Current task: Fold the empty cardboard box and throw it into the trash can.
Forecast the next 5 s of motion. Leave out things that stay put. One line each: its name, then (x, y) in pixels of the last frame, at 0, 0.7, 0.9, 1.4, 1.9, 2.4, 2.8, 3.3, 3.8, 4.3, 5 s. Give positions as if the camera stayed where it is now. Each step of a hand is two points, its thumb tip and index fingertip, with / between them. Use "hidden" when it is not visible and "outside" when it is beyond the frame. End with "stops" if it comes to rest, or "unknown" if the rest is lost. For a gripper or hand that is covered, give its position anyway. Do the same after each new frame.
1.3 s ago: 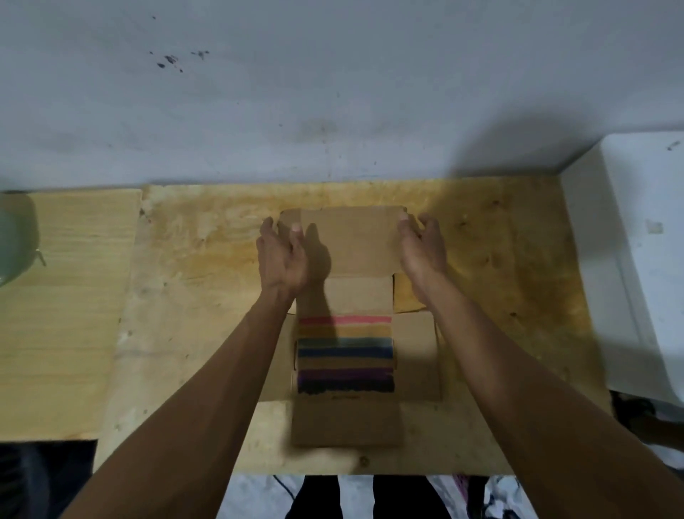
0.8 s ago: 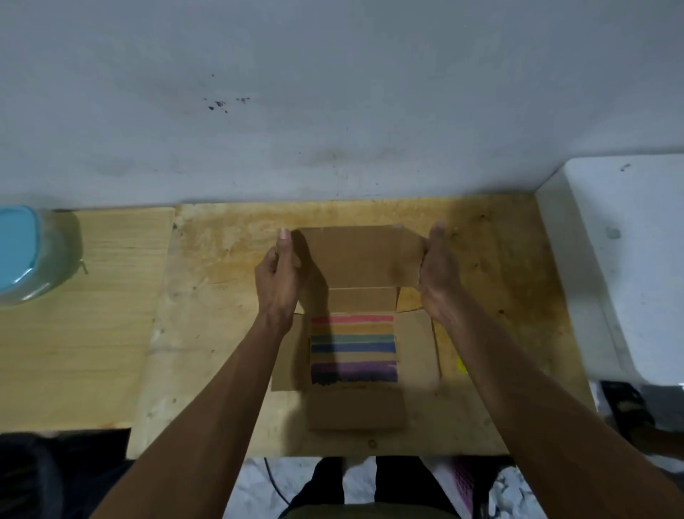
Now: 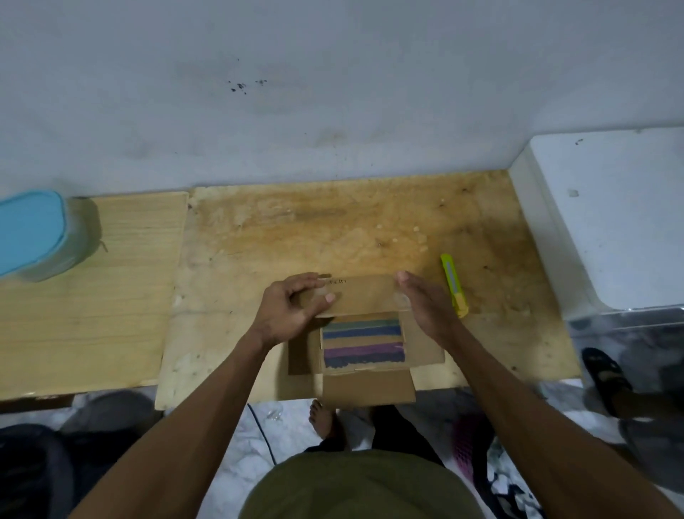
brown cardboard box: (363, 337) (360, 332) (358, 328) (358, 308) (356, 305) (363, 303) (358, 301) (355, 304) (360, 301) (354, 292) (552, 428)
left hand: (334, 299)/(326, 287) (345, 341)/(328, 305) (351, 324)/(333, 289) (349, 315)/(328, 281) (352, 316)/(308, 279) (356, 319)/(328, 269) (361, 308)/(337, 276) (345, 309)/(332, 282) (346, 300)/(336, 279) (342, 286)/(318, 260) (547, 416)/(533, 389)
right hand: (398, 277)/(393, 288) (390, 328)/(390, 299) (384, 321)/(388, 291) (381, 314)/(386, 288) (379, 314)/(393, 284) (373, 312)/(402, 275) (368, 307)/(388, 275) (368, 307)/(373, 282) (370, 302)/(385, 277) (364, 292)/(394, 263) (588, 440)/(617, 443)

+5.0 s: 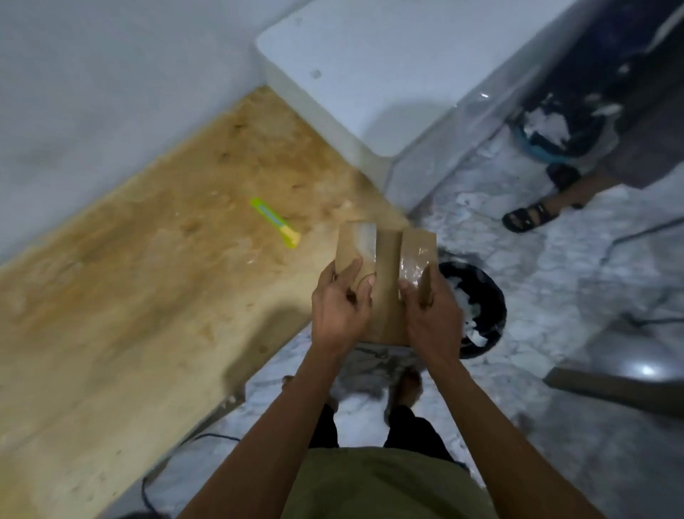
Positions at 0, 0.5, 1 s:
brown cardboard box: (385, 285) (478, 322) (472, 313)
left hand: (373, 279)/(360, 264) (469, 314)/(463, 308) (466, 299)/(457, 291)
right hand: (405, 276)/(434, 259) (500, 320)/(502, 321) (499, 309)/(494, 309)

